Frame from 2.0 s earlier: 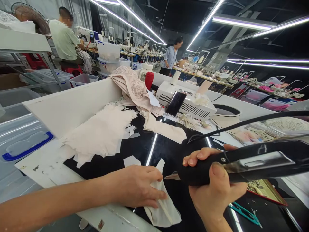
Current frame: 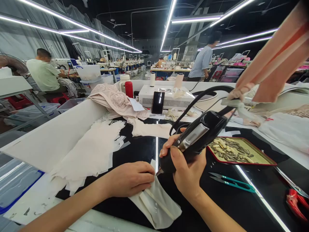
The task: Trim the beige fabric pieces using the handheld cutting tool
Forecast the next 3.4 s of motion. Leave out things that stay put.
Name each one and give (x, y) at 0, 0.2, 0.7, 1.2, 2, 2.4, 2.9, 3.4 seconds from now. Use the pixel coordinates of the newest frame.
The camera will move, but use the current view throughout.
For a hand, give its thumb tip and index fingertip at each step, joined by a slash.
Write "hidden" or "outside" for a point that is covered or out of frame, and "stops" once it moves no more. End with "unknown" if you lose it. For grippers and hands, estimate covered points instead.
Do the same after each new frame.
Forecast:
black handheld hot cutting tool: (192, 140) (191, 141) (197, 145) (240, 151) (298, 147) stops
beige fabric piece with seam: (154, 201) (154, 201) (155, 202) (152, 199) outside (155, 214) (155, 179) (151, 151)
left hand: (151, 185)/(155, 185) (151, 185)/(153, 185) (150, 184)/(153, 185) (151, 179)/(156, 178) (166, 199)/(177, 221) (137, 174)/(132, 174) (141, 152)/(146, 166) unknown
right hand: (168, 144)/(182, 138) (167, 144)/(180, 136) (170, 148)/(183, 139) (194, 150)/(205, 142) (177, 180)/(155, 195) (157, 192)/(156, 189) (145, 160)/(145, 163) (152, 140)/(151, 144)

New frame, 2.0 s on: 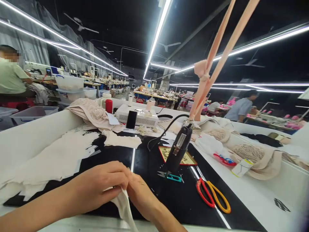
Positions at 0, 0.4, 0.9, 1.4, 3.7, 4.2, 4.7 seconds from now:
beige fabric piece with seam: (123, 203) (110, 187) (116, 173) (118, 157) (122, 141) stops
beige fabric piece with seam: hidden hidden hidden hidden (71, 155) (101, 176) (102, 187)
left hand: (118, 182)/(122, 193) (101, 168)/(97, 170) (108, 155)/(112, 169) unknown
right hand: (127, 167)/(113, 184) (112, 174)/(114, 181) (109, 157)/(110, 165) (119, 147)/(120, 153) unknown

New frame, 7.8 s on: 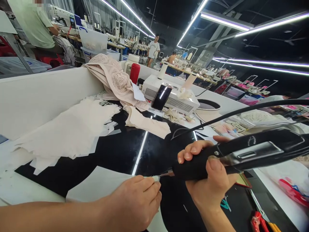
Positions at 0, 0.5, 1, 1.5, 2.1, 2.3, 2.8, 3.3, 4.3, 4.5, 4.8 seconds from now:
beige fabric piece with seam: (118, 193) (114, 192) (113, 192) (113, 192) (113, 191) (114, 192) (114, 192) (114, 193) (113, 175) stops
left hand: (159, 199)/(161, 193) (160, 198)/(159, 193) (156, 199)/(158, 194) (155, 200)/(156, 195) (156, 198)/(157, 195) (155, 197)/(157, 195) (153, 197)/(156, 194) (154, 197)/(156, 195) (163, 205)/(162, 209) (161, 203)/(158, 210) (163, 201)/(157, 210)
right hand: (204, 152)/(216, 139) (205, 157)/(215, 143) (206, 157)/(214, 144) (206, 156)/(216, 143) (203, 156)/(212, 144) (206, 156)/(215, 143) (205, 158)/(214, 145) (199, 157)/(207, 145) (244, 203)/(245, 175) (242, 204)/(242, 176) (245, 207)/(242, 177)

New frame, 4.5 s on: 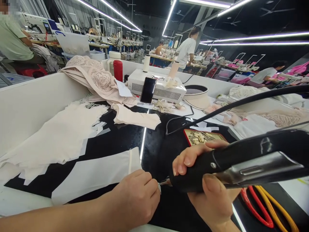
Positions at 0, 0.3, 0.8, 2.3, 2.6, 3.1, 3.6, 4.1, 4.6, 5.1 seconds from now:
black handheld hot cutting tool: (249, 165) (250, 162) (253, 161) (257, 170) (257, 171) (261, 172) (221, 158) (202, 155) (209, 163) (205, 168)
left hand: (155, 189)/(153, 196) (155, 187)/(152, 196) (156, 184)/(153, 190) (159, 187)/(153, 191) (154, 187)/(152, 190) (140, 177)/(143, 184) (142, 177)/(142, 186) (143, 178)/(143, 185) (143, 178)/(143, 185) (142, 177)/(141, 187)
right hand: (204, 171)/(209, 148) (205, 173)/(209, 148) (206, 170)/(210, 148) (208, 175)/(210, 152) (205, 176)/(209, 153) (210, 181)/(211, 153) (196, 164)/(202, 142) (180, 157)/(190, 139) (193, 161)/(200, 143) (191, 176)/(196, 148)

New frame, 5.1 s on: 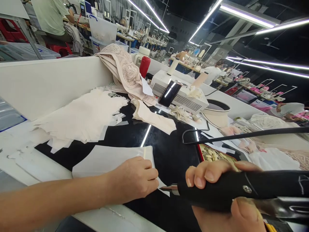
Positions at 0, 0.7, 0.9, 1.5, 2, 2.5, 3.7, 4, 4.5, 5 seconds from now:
black handheld hot cutting tool: (258, 193) (266, 199) (269, 200) (290, 175) (241, 150) (224, 148) (220, 149) (224, 150) (226, 155) (230, 161)
beige fabric piece with seam: (119, 162) (119, 162) (118, 162) (129, 175) (139, 187) (131, 183) (129, 184) (129, 184) (129, 185) (129, 188)
right hand: (239, 196)/(244, 169) (249, 198)/(251, 174) (242, 191)/(248, 172) (232, 166)/(268, 162) (204, 146)/(224, 146) (195, 146)/(211, 139) (187, 148)/(203, 139) (193, 145)/(208, 144) (193, 151)/(209, 144) (195, 157)/(210, 145)

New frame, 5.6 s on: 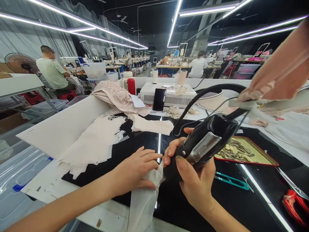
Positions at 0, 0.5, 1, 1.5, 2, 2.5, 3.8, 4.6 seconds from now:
black handheld hot cutting tool: (202, 146) (219, 139) (227, 159) (216, 166) (188, 128) (188, 129) (207, 139) (210, 143)
beige fabric piece with seam: (144, 200) (140, 193) (143, 192) (143, 197) (143, 197) (142, 198) stops
left hand: (155, 193)/(159, 174) (145, 184)/(152, 188) (151, 169)/(161, 170) (149, 174)/(157, 176) (150, 175)/(157, 177) (151, 173)/(158, 176) (153, 182)/(156, 189) (151, 186)/(159, 190)
right hand: (176, 152)/(187, 136) (188, 147)/(197, 126) (200, 166)/(204, 141) (207, 173)/(202, 149) (169, 134)/(180, 117) (167, 135)/(179, 119) (181, 145)/(193, 126) (181, 150)/(191, 132)

